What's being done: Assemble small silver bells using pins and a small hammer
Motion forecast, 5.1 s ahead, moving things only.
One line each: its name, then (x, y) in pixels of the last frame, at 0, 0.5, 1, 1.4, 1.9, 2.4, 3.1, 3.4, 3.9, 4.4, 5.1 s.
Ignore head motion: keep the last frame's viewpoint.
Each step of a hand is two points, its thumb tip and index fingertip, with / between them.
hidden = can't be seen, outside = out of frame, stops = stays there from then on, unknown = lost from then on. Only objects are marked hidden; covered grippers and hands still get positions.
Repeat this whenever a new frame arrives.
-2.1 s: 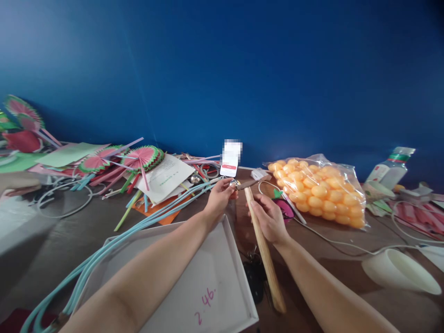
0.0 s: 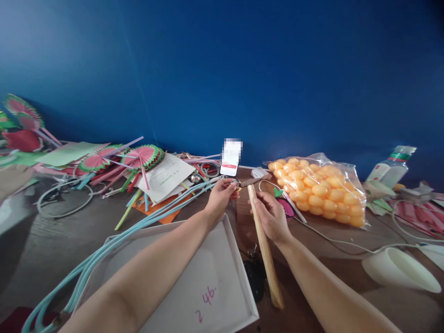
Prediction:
left hand: (239, 181)/(235, 182) (238, 181)/(235, 182) (238, 181)/(234, 181) (237, 181)/(234, 181) (234, 181)/(234, 179) (238, 180)/(236, 181) (237, 180)/(236, 181) (231, 177)/(231, 178) (237, 179)/(234, 175) (240, 185)/(242, 176) (244, 186)/(244, 179)
right hand: (254, 197)/(251, 196) (253, 197)/(250, 198) (254, 197)/(251, 197) (252, 198)/(249, 199) (254, 198)/(251, 197) (255, 197)/(252, 197) (253, 198)/(249, 197) (248, 200)/(245, 201) (246, 202)/(246, 201) (241, 210)/(242, 205) (244, 204)/(248, 189)

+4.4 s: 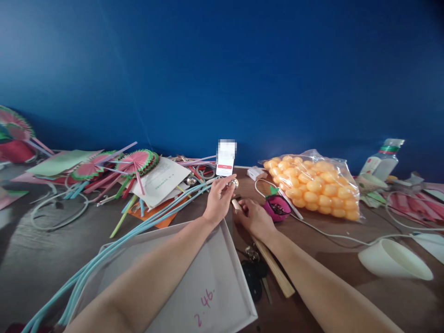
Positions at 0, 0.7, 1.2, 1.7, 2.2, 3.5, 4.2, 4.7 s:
small silver bell: (233, 183) (238, 187) (243, 191) stops
left hand: (234, 185)/(236, 176) (238, 186)/(238, 179) (244, 193)/(245, 185) (246, 197)/(250, 187) (246, 198)/(248, 189) (248, 200)/(249, 191) (247, 201)/(244, 184) (247, 200)/(244, 188)
right hand: (238, 210)/(239, 205) (239, 204)/(243, 189) (240, 201)/(243, 191) (242, 200)/(244, 189) (243, 202)/(245, 191) (243, 202)/(244, 192) (244, 201)/(246, 189) (244, 201)/(247, 190)

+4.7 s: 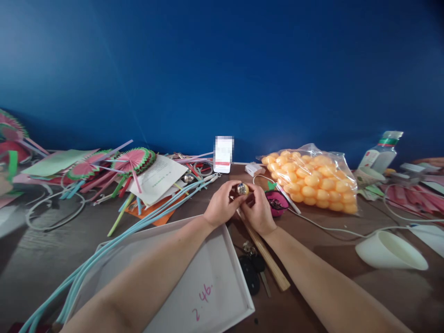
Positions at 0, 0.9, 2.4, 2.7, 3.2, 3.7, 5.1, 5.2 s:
small hammer with wooden handle: (257, 241) (257, 234) (257, 231) (257, 230) (260, 238) (259, 241) stops
small silver bell: (241, 189) (223, 179) (226, 183) (223, 181) (218, 177) (235, 183) (244, 184) (244, 186)
left hand: (244, 196)/(242, 184) (227, 183)/(222, 173) (229, 188)/(227, 177) (228, 184)/(223, 175) (224, 179)/(216, 171) (238, 188)/(233, 176) (232, 176)/(236, 180) (233, 177)/(236, 178)
right hand: (241, 197)/(244, 186) (243, 193)/(244, 201) (244, 193)/(241, 193) (245, 192)/(242, 194) (236, 205)/(236, 201) (239, 198)/(245, 180) (248, 187)/(242, 187) (251, 186)/(243, 187)

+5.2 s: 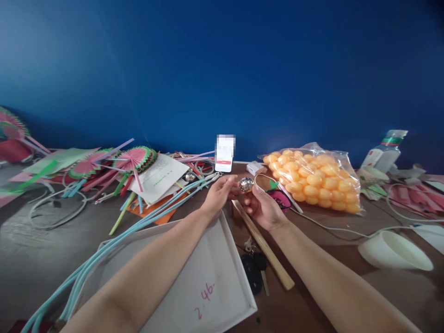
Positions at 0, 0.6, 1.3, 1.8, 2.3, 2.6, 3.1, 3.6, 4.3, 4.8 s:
small silver bell: (246, 185) (245, 185) (240, 180) (245, 182) (239, 188) (248, 180) (266, 191) (234, 160) (250, 181) (240, 177)
white box lid marked 2.46: (173, 275) (173, 275) (173, 275) (173, 275) (173, 275) (180, 270) (188, 298) (202, 316) (219, 305) (217, 303)
tiny metal pin: hidden hidden hidden hidden hidden hidden hidden (277, 145) (287, 135) (226, 143)
left hand: (235, 176)/(238, 177) (247, 190)/(245, 180) (240, 181)/(240, 179) (249, 179)/(242, 179) (243, 186)/(235, 184) (250, 179)/(244, 178) (272, 192)/(262, 191) (238, 157)/(229, 157) (251, 179)/(245, 180) unknown
right hand: (253, 185)/(245, 186) (252, 184)/(243, 191) (269, 177)/(264, 177) (275, 202)/(273, 202) (273, 200)/(271, 201) (276, 204)/(271, 204) (276, 195)/(276, 197) (296, 137)/(292, 142) (310, 120)/(300, 130) (224, 143)/(225, 144)

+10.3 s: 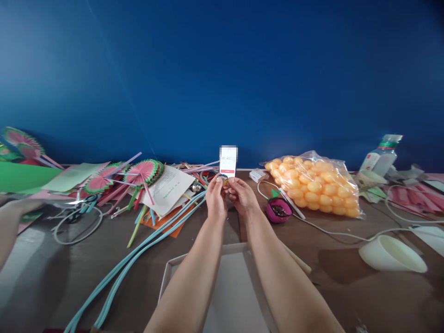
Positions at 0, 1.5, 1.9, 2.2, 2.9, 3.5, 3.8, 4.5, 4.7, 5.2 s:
small hammer with wooden handle: (282, 243) (282, 243) (282, 243) (282, 243) (282, 243) (282, 243) (282, 243) (282, 243) (282, 243) (264, 243)
right hand: (230, 179)/(229, 183) (230, 180)/(230, 185) (229, 180)/(230, 184) (229, 179)/(230, 183) (228, 180)/(229, 183) (226, 181)/(229, 183) (230, 178)/(231, 182) (240, 190)/(242, 193) (243, 191)/(248, 193) (245, 214)/(247, 210)

